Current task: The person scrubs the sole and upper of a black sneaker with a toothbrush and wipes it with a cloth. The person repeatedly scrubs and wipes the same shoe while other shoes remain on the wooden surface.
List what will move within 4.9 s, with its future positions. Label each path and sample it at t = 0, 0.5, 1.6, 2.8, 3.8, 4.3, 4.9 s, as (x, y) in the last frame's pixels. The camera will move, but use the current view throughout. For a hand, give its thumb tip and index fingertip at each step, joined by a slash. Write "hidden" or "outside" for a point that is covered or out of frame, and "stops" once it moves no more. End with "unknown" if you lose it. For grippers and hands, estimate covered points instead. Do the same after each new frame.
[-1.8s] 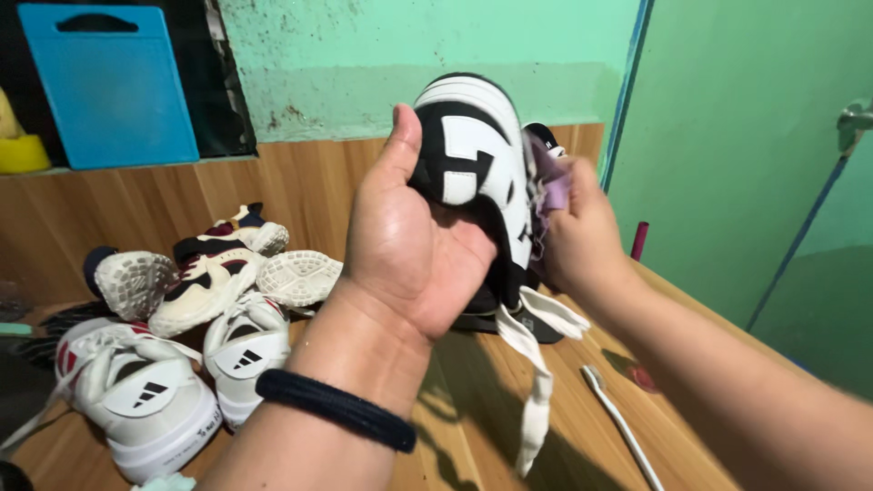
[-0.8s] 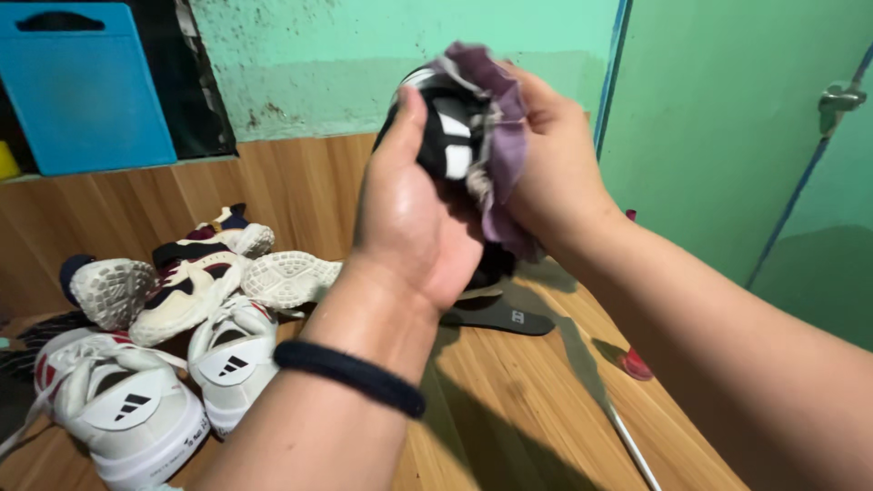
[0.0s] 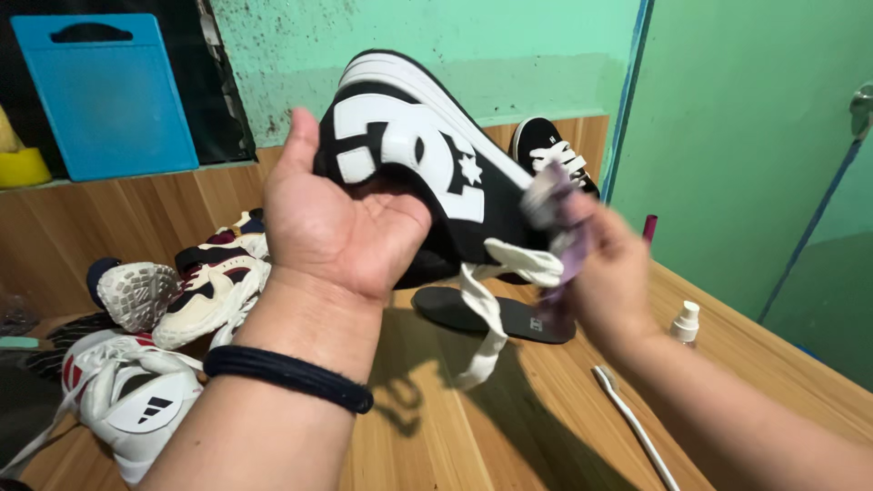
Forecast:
black sneaker with white laces: (430, 170) (451, 192) (403, 204) (416, 216) (451, 286) (460, 256) (461, 279)
purple patterned cloth: (559, 239) (594, 198) (561, 180) (481, 163) (601, 262) (585, 241) (548, 272)
left hand: (301, 104)/(378, 84) (478, 146)/(496, 146) (469, 227)/(485, 224) (476, 256)/(482, 259) (507, 270)/(520, 285) (349, 173)/(476, 172) (355, 189)/(469, 214)
right hand: (567, 210)/(555, 191) (623, 128)/(596, 170) (554, 116)/(556, 149) (485, 137)/(479, 161) (585, 207)/(557, 219) (593, 196)/(549, 196) (553, 199)/(519, 213)

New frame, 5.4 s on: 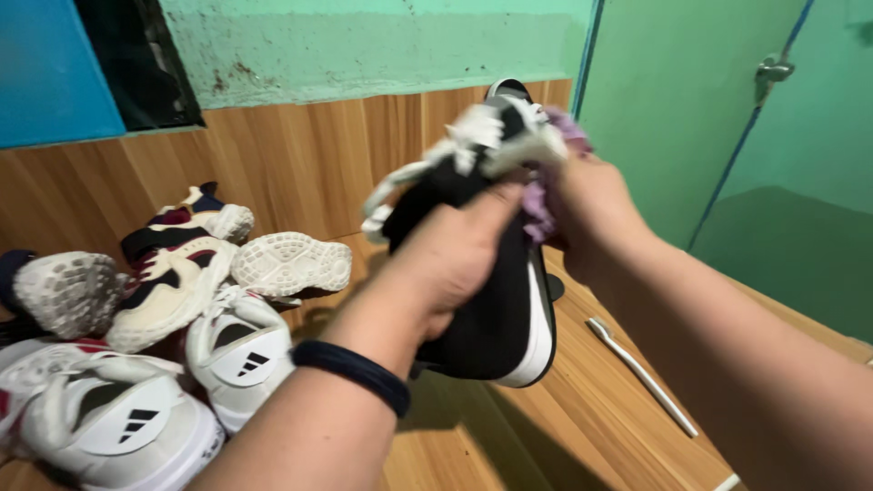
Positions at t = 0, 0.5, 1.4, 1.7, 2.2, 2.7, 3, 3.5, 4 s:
black sneaker with white laces: (484, 252) (421, 241) (372, 226) (373, 197) (399, 185) (439, 195) (470, 199) (451, 261) (473, 234)
purple patterned cloth: (548, 177) (530, 148) (443, 310) (478, 284) (485, 343) (507, 302) (534, 297) (529, 362) (550, 408)
left hand: (523, 177)/(541, 213) (344, 174)/(416, 173) (288, 177)/(353, 164) (303, 136)/(359, 120) (306, 135)/(381, 114) (346, 179)/(427, 177) (399, 214)/(430, 265) (453, 117)/(472, 134) (496, 87)/(484, 97)
right hand: (543, 134)/(525, 159) (530, 92)/(511, 90) (482, 360)/(465, 340) (547, 228)/(496, 241) (511, 201)/(472, 255) (428, 260)/(535, 217) (450, 287)/(526, 222) (508, 313)/(538, 267) (595, 326)/(605, 316)

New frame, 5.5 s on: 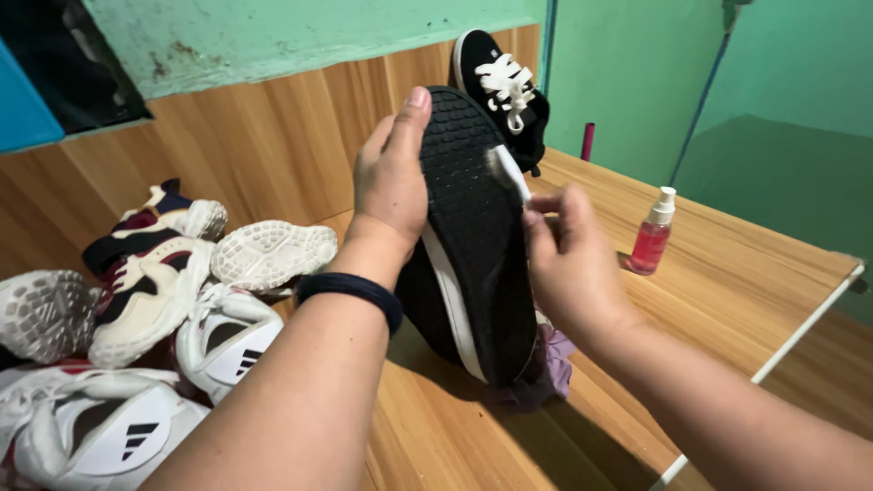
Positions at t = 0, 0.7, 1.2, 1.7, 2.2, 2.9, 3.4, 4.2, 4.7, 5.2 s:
white toothbrush: (518, 184) (502, 180) (490, 191) (495, 144) (494, 119) (505, 167) (520, 189) (479, 287) (521, 293) (536, 293)
left hand: (410, 97)/(431, 116) (394, 101)/(413, 100) (398, 97)/(419, 98) (400, 97)/(429, 94) (394, 98)/(416, 106) (404, 97)/(451, 123) (413, 92)/(458, 115) (404, 92)/(449, 111) (402, 93)/(449, 119) (406, 86)/(450, 108)
right hand: (508, 222)/(512, 212) (528, 220)/(524, 208) (525, 215)/(510, 206) (529, 181)/(516, 161) (507, 155)/(508, 148) (542, 191)/(541, 187) (562, 200)/(565, 200) (539, 301)/(517, 288) (584, 300)/(566, 290) (581, 304)/(578, 299)

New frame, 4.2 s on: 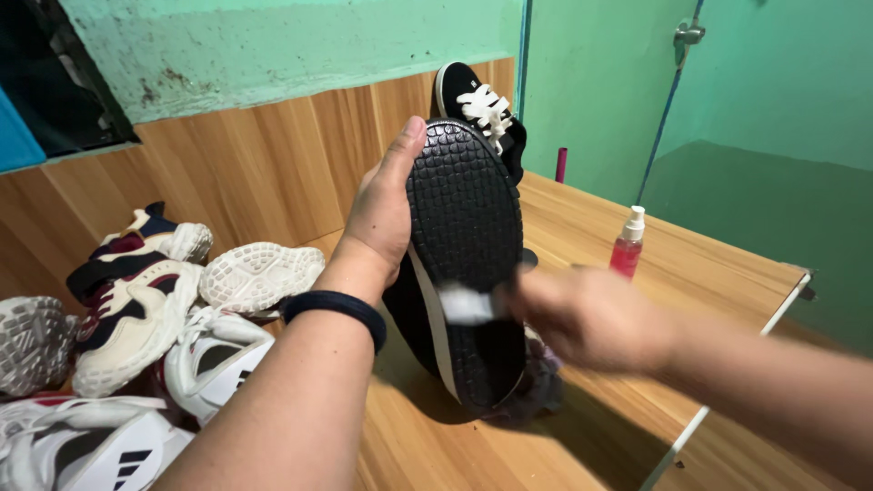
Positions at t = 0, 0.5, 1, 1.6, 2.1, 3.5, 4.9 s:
black sneaker with white laces: (461, 266) (458, 267) (461, 265) (456, 234) (433, 197) (465, 184) (439, 215)
white toothbrush: (484, 306) (523, 310) (534, 311) (541, 242) (518, 216) (567, 260) (581, 231)
left hand: (409, 122)/(448, 140) (407, 122)/(448, 147) (411, 116)/(449, 137) (371, 137)/(376, 141) (344, 144)/(335, 149) (358, 111)/(374, 103) (314, 159)/(320, 167)
right hand: (534, 320)/(513, 307) (576, 319)/(558, 309) (572, 323)/(569, 318) (555, 268)/(554, 263) (537, 240)/(537, 240) (609, 275)/(598, 266) (587, 256)/(587, 260)

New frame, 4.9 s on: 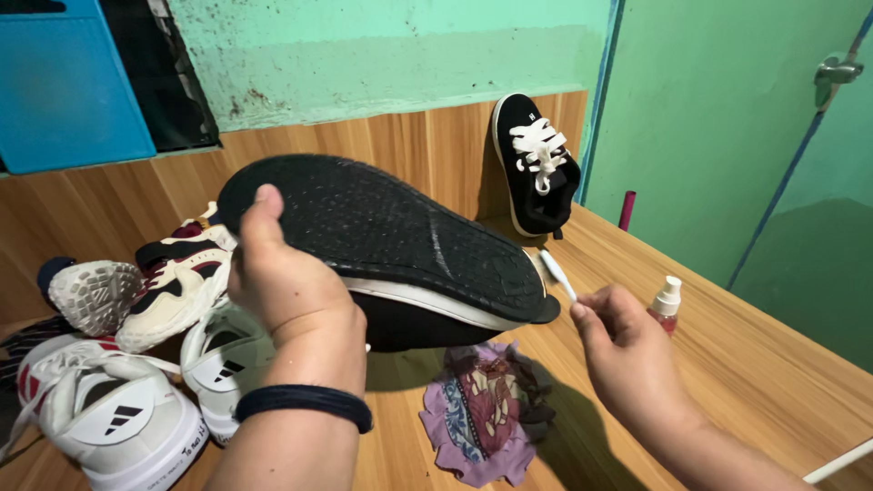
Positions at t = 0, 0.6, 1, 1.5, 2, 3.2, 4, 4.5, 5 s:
black sneaker with white laces: (389, 252) (384, 254) (412, 228) (444, 240) (454, 264) (473, 286) (445, 292) (367, 258) (389, 275)
purple patterned cloth: (484, 412) (484, 412) (484, 412) (484, 412) (484, 412) (484, 412) (484, 412) (463, 406) (362, 241)
white toothbrush: (565, 286) (559, 288) (433, 211) (448, 170) (427, 166) (438, 165) (577, 361) (610, 393) (610, 393)
left hand: (262, 193)/(282, 198) (258, 189)/(272, 189) (365, 181)/(352, 166) (408, 179)/(360, 161) (387, 151)/(367, 154) (369, 130)/(404, 162) (358, 155)/(383, 180) (248, 98)/(287, 123) (297, 101)/(342, 125)
right hand: (566, 315)/(567, 318) (562, 312)/(564, 315) (470, 245)/(476, 247) (482, 207)/(484, 211) (465, 192)/(467, 192) (461, 183)/(470, 184) (589, 370)/(593, 365) (458, 416)/(451, 368) (380, 201)/(363, 146)

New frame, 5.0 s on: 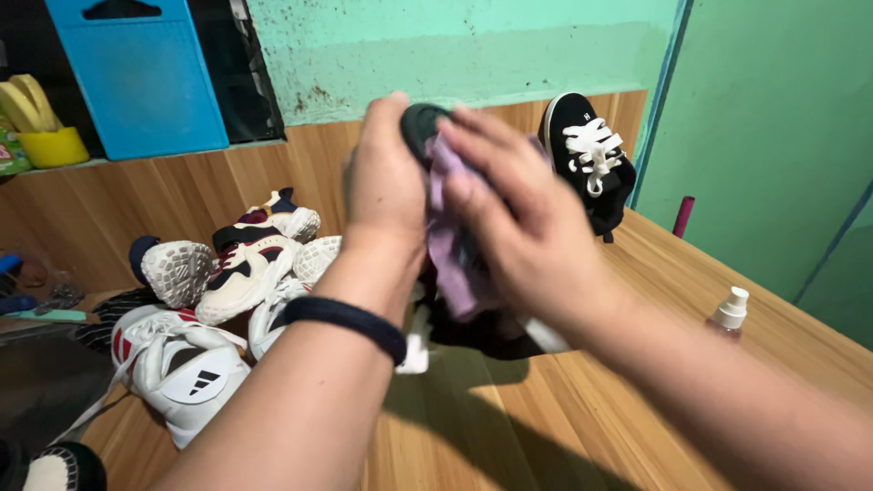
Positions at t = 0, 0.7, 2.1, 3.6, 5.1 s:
black sneaker with white laces: (457, 266) (508, 294) (482, 216) (478, 228) (508, 291)
purple patterned cloth: (457, 225) (460, 152) (573, 220) (590, 227) (605, 305)
left hand: (388, 99)/(424, 122) (440, 114)/(478, 149) (408, 109)/(418, 80) (458, 121)/(363, 118) (484, 104)/(481, 130)
right hand: (465, 192)/(452, 141) (435, 68)/(440, 105) (581, 145)/(565, 170) (588, 163)/(575, 207) (567, 296)/(515, 299)

